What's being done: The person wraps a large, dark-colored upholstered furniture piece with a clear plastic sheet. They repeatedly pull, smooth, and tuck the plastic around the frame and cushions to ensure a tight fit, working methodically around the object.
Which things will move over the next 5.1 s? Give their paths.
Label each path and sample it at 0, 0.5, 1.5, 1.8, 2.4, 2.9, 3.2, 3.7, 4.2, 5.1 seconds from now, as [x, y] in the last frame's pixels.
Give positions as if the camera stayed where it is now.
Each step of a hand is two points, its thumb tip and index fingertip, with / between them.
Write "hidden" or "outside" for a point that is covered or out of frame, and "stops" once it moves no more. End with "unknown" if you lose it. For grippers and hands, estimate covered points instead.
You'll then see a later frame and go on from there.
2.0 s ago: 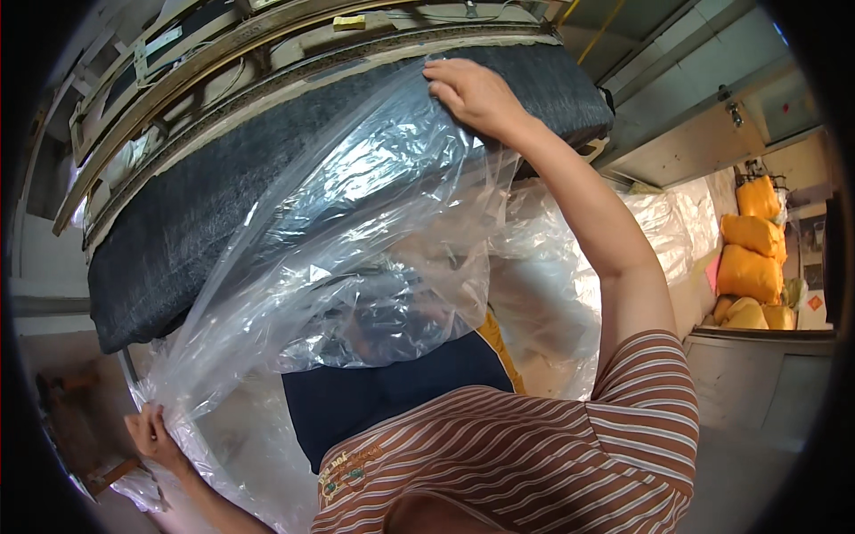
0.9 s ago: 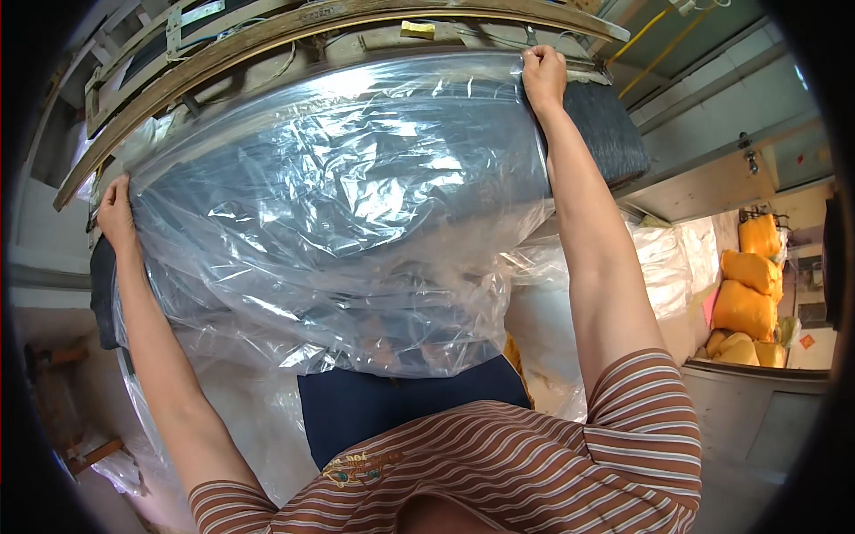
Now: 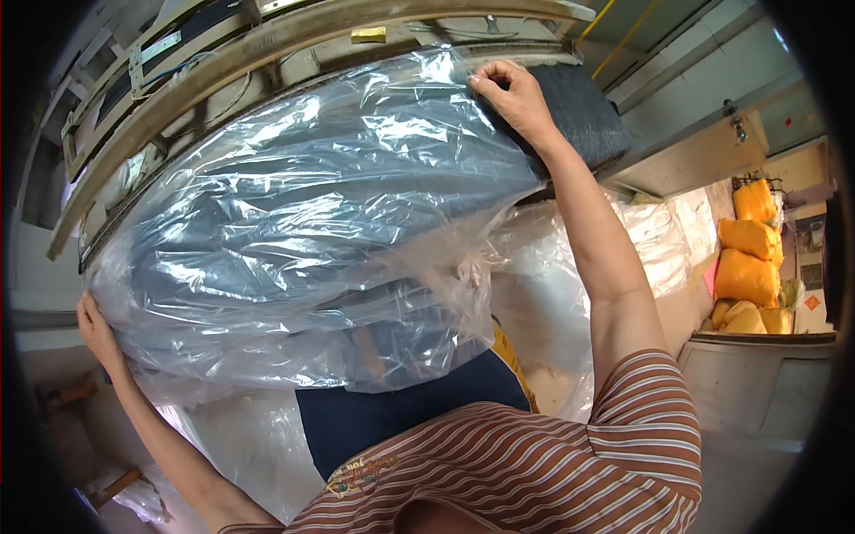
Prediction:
large clear plastic sheet: [314, 227] [334, 256] [289, 436] [327, 420] [413, 215] [366, 202] [387, 198] [375, 196] [433, 193] [590, 250]
left hand: [88, 298]/[91, 294] [460, 317]/[452, 288] [303, 471]/[203, 482] [313, 453]/[357, 361] [80, 311]/[84, 309] [77, 331]/[73, 331] [80, 282]/[76, 266] [184, 234]/[179, 206] [180, 229]/[177, 204] [591, 330]/[587, 330]
right hand: [473, 85]/[483, 85] [462, 110]/[467, 106] [480, 374]/[427, 373] [484, 344]/[481, 331] [691, 73]/[690, 73] [572, 70]/[584, 65] [569, 72]/[590, 73] [584, 186]/[585, 203] [588, 277]/[583, 275] [579, 375]/[595, 352]

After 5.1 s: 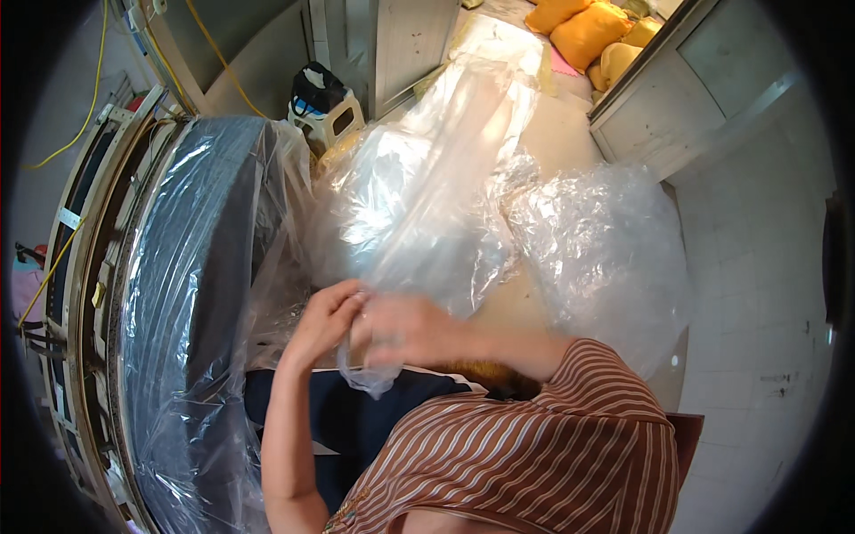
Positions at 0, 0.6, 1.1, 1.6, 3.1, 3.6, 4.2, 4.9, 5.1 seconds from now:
large clear plastic sheet: [267, 267] [170, 399] [251, 509] [216, 496] [212, 509] [232, 444] [204, 375] [233, 364] [245, 370]
right hand: [372, 351]/[361, 322] [241, 487]/[192, 465] [195, 513]/[175, 507] [216, 487]/[188, 486] [162, 410]/[163, 398] [355, 300]/[356, 287] [185, 101]/[194, 68] [181, 258]/[162, 244] [186, 285]/[168, 268]

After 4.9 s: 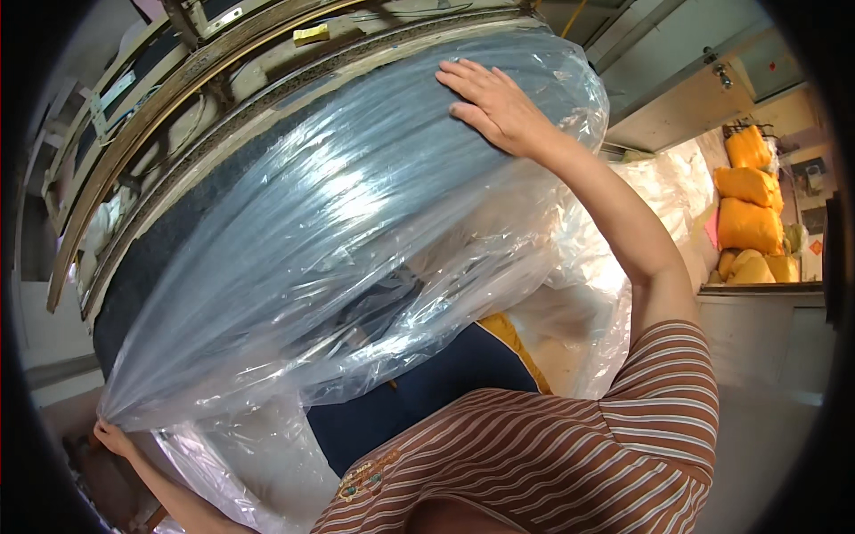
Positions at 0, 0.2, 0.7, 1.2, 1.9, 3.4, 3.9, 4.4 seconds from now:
large clear plastic sheet: [367, 234] [374, 248] [368, 257] [295, 274] [281, 250] [388, 219] [417, 209] [349, 283]
left hand: [97, 418]/[96, 421] [98, 454]/[98, 458] [149, 526]/[147, 519] [89, 439]/[85, 431] [86, 288]/[89, 293] [181, 244]/[178, 243] [181, 271]/[178, 275] [119, 417]/[115, 414]
right hand: [460, 108]/[447, 74] [453, 138]/[438, 100] [420, 77]/[429, 66] outside [524, 5]/[531, 9] [562, 86]/[559, 82] [554, 26]/[571, 13] [462, 146]/[452, 117]

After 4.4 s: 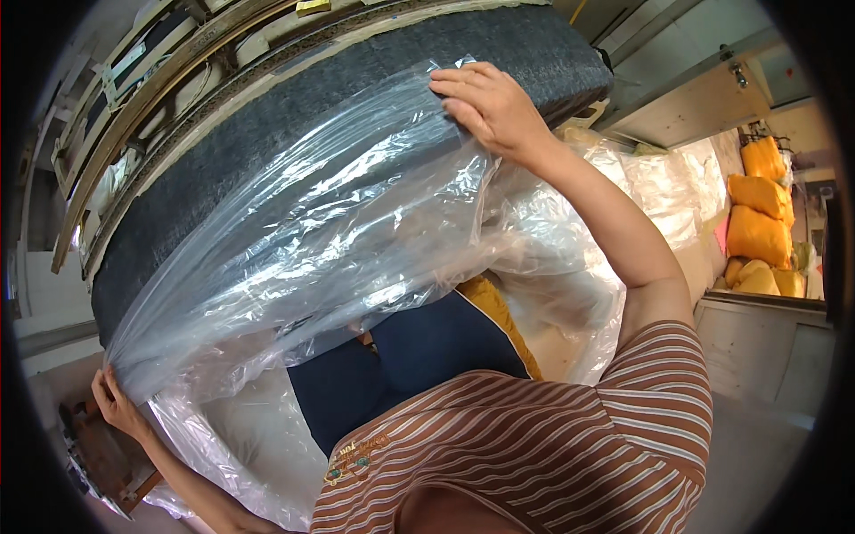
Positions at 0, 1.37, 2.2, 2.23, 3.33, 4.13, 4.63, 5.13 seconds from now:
large clear plastic sheet: [334, 240] [342, 236] [287, 219] [285, 221] [292, 196] [246, 259] [211, 304] [191, 357]
left hand: [108, 373]/[105, 370] [138, 394]/[141, 393] [93, 286]/[93, 284] [98, 279]/[99, 278] [98, 247]/[98, 250] [181, 204]/[152, 186] [203, 400]/[199, 398] [183, 462]/[176, 448]
right hand: [452, 109]/[444, 82] [456, 55]/[468, 54] outside outside/[436, 3] [437, 0]/[455, 9] [378, 122]/[356, 85] [304, 64]/[302, 55] [251, 322]/[250, 314]

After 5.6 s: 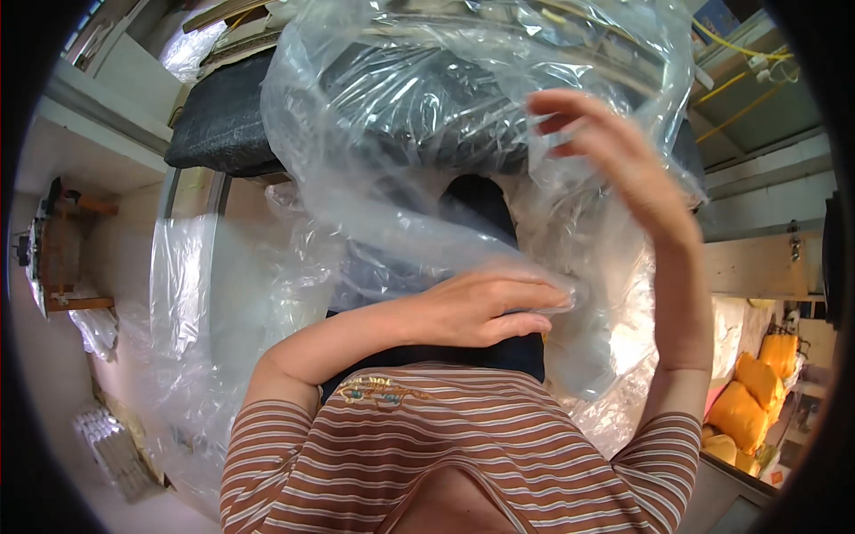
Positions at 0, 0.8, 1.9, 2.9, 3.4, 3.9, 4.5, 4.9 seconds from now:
large clear plastic sheet: [454, 154] [497, 142] [427, 172] [602, 203] [544, 194] [507, 208] [442, 178] [332, 175]
left hand: [544, 326]/[564, 301] [425, 161]/[420, 132] [36, 233]/[35, 217] [168, 127]/[162, 126] [157, 128]/[150, 129] unknown
right hand: [572, 135]/[542, 107] [454, 174]/[446, 166] [507, 261]/[509, 250] [805, 188]/[808, 181] [713, 121]/[723, 121] [686, 144]/[688, 134] [417, 168]/[398, 152] [317, 310]/[326, 312]

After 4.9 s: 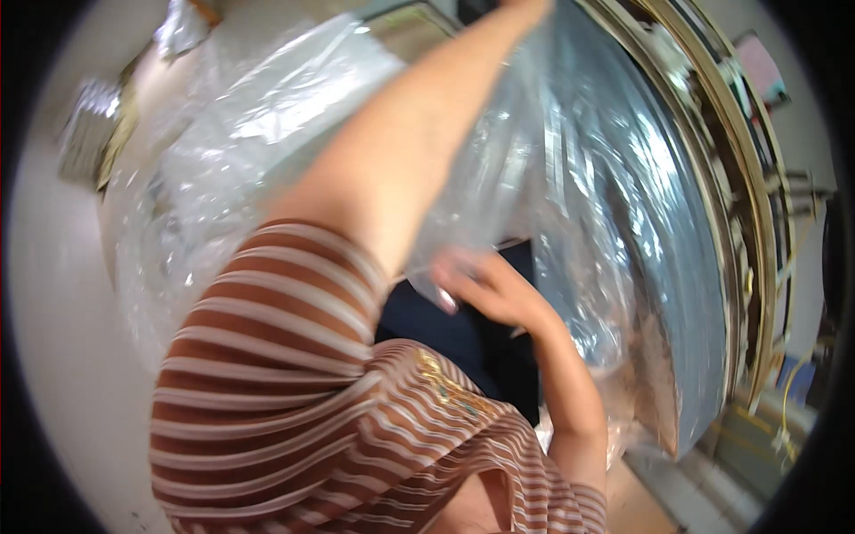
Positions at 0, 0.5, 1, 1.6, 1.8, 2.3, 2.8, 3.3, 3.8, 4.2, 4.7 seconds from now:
large clear plastic sheet: [574, 207] [627, 253] [619, 308] [622, 334] [623, 330] [625, 323] [656, 300] [622, 249] [625, 239] [653, 270] [650, 363]
left hand: outside outside outside/[553, 3] outside outside outside outside outside outside outside [709, 154]/[705, 127]
right hand: [451, 285]/[449, 288] [633, 387]/[630, 379] unknown

